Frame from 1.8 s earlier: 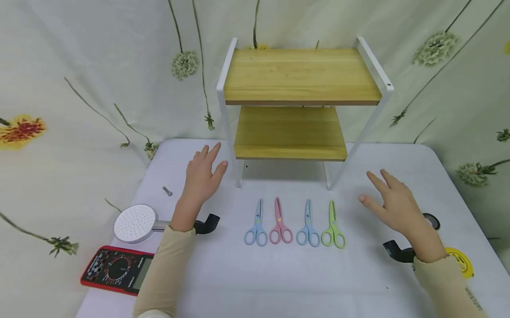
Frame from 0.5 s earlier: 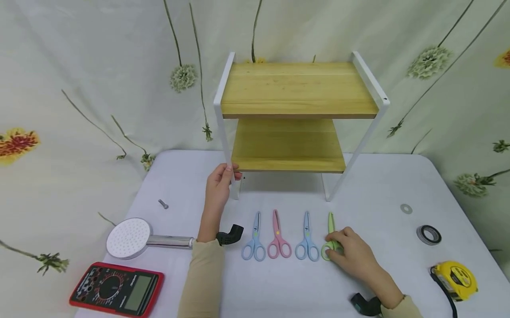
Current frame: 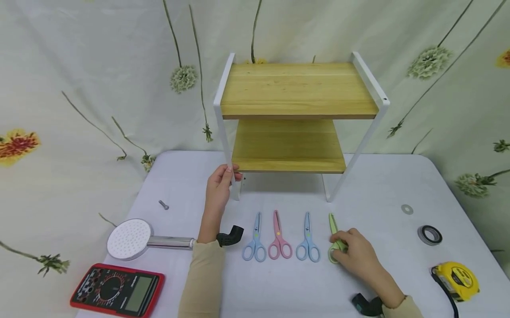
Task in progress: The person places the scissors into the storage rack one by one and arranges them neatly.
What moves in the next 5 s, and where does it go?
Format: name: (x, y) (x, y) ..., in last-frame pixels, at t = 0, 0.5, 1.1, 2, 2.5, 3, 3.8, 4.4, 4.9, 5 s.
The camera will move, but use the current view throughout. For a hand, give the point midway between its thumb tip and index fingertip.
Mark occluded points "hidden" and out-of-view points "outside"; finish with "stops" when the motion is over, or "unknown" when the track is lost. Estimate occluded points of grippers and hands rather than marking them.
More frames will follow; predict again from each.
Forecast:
green scissors: (335, 239) (341, 237) (337, 229) (303, 110) (259, 82) (247, 80) (241, 88) stops
right hand: (322, 246) (327, 244) (323, 233) (291, 124) (242, 93) (228, 88) (226, 95) (228, 92) (263, 93) (279, 112)

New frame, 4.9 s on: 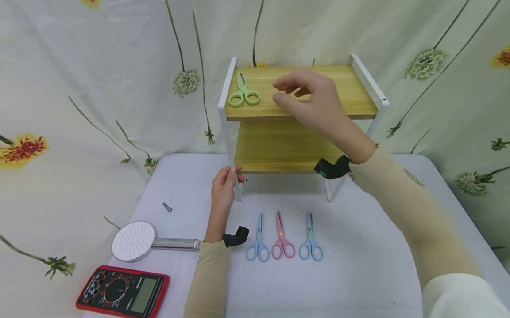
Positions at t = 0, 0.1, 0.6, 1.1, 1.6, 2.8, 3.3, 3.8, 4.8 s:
blue scissors: (310, 239) (310, 239) (310, 239) (310, 239) (314, 239) (324, 219) (307, 106) (272, 89) (271, 89)
right hand: (265, 95) (281, 113) (307, 222) (303, 247) (312, 248) (316, 230) (295, 123) (260, 96) (270, 100)

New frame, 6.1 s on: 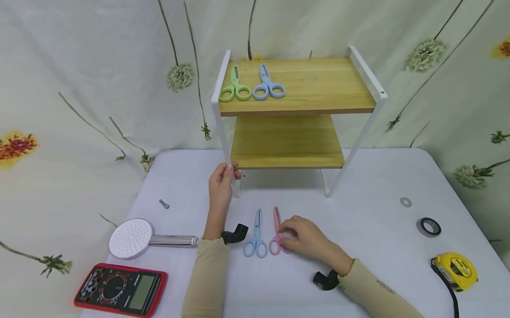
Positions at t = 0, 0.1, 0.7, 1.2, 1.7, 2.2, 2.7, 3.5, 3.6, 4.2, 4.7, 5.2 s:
pink scissors: (278, 234) (279, 233) (279, 231) (284, 229) (287, 226) (289, 217) (310, 166) (302, 80) (302, 76) (300, 83) stops
right hand: (271, 236) (269, 238) (272, 238) (275, 235) (276, 233) (279, 225) (299, 183) (284, 92) stops

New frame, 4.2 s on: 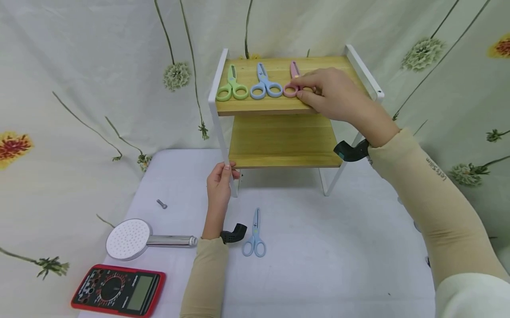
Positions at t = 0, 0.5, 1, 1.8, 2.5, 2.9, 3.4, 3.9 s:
blue scissors: (255, 236) (255, 236) (255, 236) (255, 236) (254, 236) (255, 236) (270, 229) (276, 227)
right hand: (282, 89) (282, 89) (284, 88) (266, 193) (244, 242) (247, 244) (268, 233) (270, 233)

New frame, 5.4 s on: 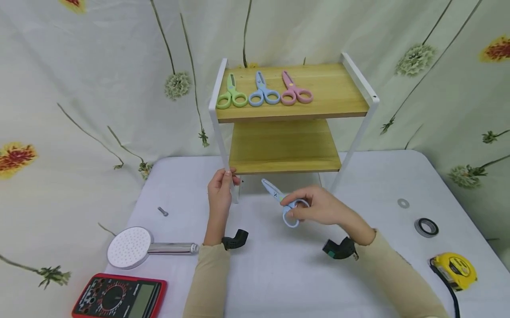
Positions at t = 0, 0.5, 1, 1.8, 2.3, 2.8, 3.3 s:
blue scissors: (287, 202) (303, 109) (332, 74) (324, 87) stops
right hand: (276, 210) (290, 126) (315, 83) (311, 89) (310, 86) (314, 128) (309, 179)

